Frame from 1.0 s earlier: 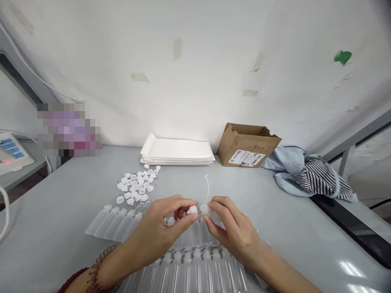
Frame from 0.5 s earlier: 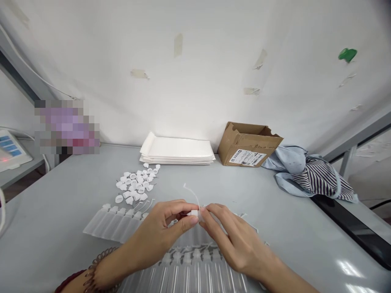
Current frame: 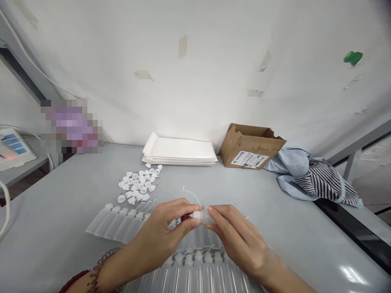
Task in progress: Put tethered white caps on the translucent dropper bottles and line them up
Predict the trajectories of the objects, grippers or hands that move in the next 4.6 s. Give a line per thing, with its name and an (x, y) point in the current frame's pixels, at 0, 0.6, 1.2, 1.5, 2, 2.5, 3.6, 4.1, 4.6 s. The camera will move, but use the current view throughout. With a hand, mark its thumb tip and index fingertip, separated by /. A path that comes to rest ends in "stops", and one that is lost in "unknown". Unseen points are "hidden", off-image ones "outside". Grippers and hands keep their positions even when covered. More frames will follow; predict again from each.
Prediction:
white dropper cap: (197, 216) (197, 215) (195, 221) (195, 220) (195, 220) (195, 224) (197, 224) (199, 224) (200, 230)
translucent dropper bottle with tether: (209, 217) (213, 218) (208, 225) (207, 224) (207, 222) (207, 227) (212, 227) (215, 227) (216, 233)
left hand: (198, 216)/(205, 219) (197, 222)/(202, 208) (199, 212)/(187, 240) (198, 217)/(187, 240) (197, 217)/(192, 237) (202, 221)/(190, 249) (199, 228)/(189, 250) (196, 229)/(198, 237) (200, 229)/(190, 248)
right hand: (217, 225)/(208, 212) (210, 221)/(205, 214) (211, 233)/(205, 218) (212, 233)/(203, 220) (211, 228)/(203, 215) (214, 234)/(205, 221) (213, 233)/(208, 221) (214, 230)/(209, 222) (216, 240)/(210, 225)

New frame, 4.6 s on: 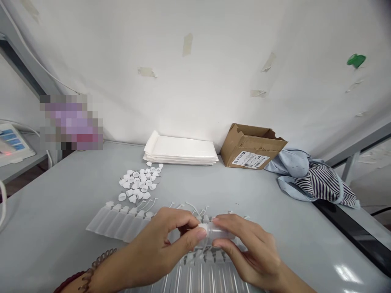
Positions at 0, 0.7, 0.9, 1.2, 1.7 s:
white dropper cap: (203, 230) (209, 202) (222, 185) (221, 182) (219, 179)
translucent dropper bottle with tether: (220, 233) (224, 206) (235, 189) (231, 186) (230, 185)
left hand: (203, 229)/(193, 248) (186, 207)/(181, 204) (155, 185)/(154, 190) (150, 185)/(148, 193) (152, 187)/(150, 198)
right hand: (220, 240)/(214, 225) (224, 210)/(216, 202) (232, 189)/(227, 184) (229, 186)/(229, 183) (230, 189)/(230, 178)

